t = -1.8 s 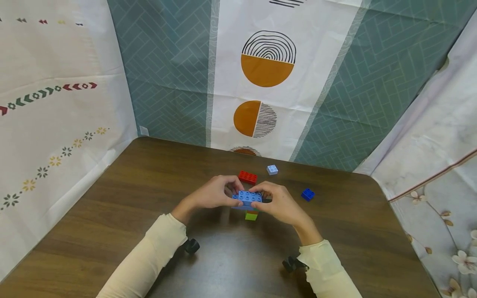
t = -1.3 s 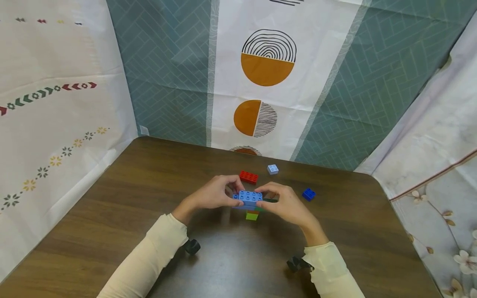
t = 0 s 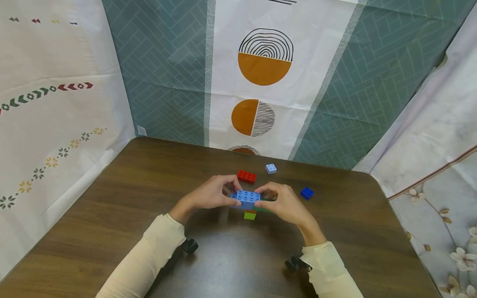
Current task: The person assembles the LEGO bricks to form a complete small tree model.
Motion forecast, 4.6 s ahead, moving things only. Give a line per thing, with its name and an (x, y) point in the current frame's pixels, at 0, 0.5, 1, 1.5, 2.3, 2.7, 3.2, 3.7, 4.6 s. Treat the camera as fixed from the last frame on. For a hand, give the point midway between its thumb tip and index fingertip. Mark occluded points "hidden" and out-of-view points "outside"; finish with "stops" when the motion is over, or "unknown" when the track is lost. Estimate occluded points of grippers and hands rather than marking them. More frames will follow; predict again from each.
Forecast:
right hand: (252, 200) (252, 200) (252, 200) (252, 200) (258, 197) (270, 187) (272, 168) stops

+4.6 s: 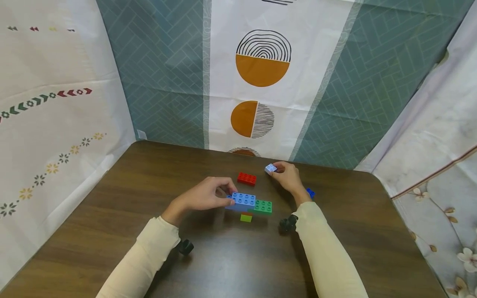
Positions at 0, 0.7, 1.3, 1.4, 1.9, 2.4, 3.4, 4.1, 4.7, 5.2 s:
small pale blue LEGO brick: (271, 169) (275, 172) (267, 193) (265, 196) (262, 201) (262, 202) (262, 203) (264, 203) (266, 204) (268, 204)
left hand: (232, 199) (233, 199) (233, 200) (233, 199) (234, 199) (234, 200) (234, 200) (235, 199) (242, 176) (243, 172)
right hand: (270, 169) (275, 173) (267, 195) (265, 198) (261, 203) (261, 203) (259, 204) (260, 204) (264, 204) (265, 205)

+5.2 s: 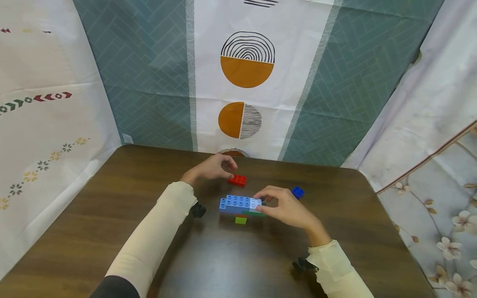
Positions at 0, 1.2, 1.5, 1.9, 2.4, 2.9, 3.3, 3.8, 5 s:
red LEGO brick: (237, 180) (236, 180) (234, 177) (234, 184) (242, 195) (243, 198) stops
left hand: (232, 173) (230, 179) (227, 177) (227, 185) (235, 197) stops

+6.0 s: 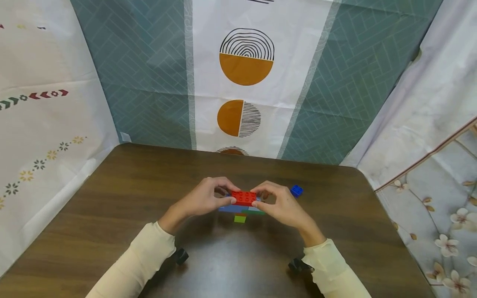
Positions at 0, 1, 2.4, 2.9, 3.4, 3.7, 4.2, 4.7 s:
small dark blue LEGO brick: (297, 191) (297, 191) (297, 191) (297, 192) (290, 186) (280, 184) (262, 188) (246, 193)
right hand: (250, 200) (258, 196) (296, 190) (297, 192) (290, 187) (280, 184) (262, 187) (247, 194)

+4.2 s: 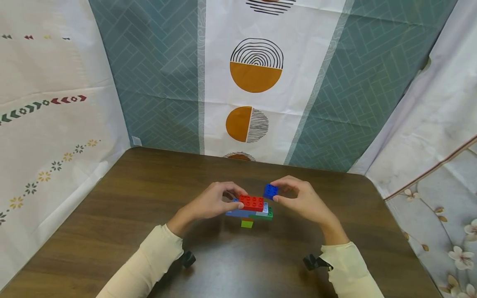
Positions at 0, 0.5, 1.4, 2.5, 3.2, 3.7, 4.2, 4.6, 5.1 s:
long light blue LEGO brick: (244, 211) (244, 211) (244, 211) (244, 211) (244, 211) (245, 212) (246, 203) (248, 198) (249, 193)
small pale blue LEGO brick: (264, 209) (264, 209) (264, 209) (264, 209) (264, 209) (264, 212) (263, 204) (262, 200) (262, 194)
red LEGO brick: (251, 203) (251, 205) (252, 206) (253, 207) (253, 207) (252, 206) (253, 194) (253, 190) (254, 186)
small dark blue LEGO brick: (271, 192) (255, 197) (254, 199) (254, 199) (254, 199) (253, 198) (253, 188) (254, 182) (255, 180)
LEGO tree base with lime trunk: (247, 219) (247, 219) (247, 219) (247, 219) (247, 219) (249, 219) (249, 213) (250, 211) (252, 207)
left hand: (243, 202) (244, 202) (245, 200) (248, 199) (247, 200) (247, 199) (245, 192) (245, 188) (246, 186)
right hand: (270, 192) (255, 198) (253, 200) (254, 201) (254, 201) (254, 201) (257, 191) (257, 187) (258, 186)

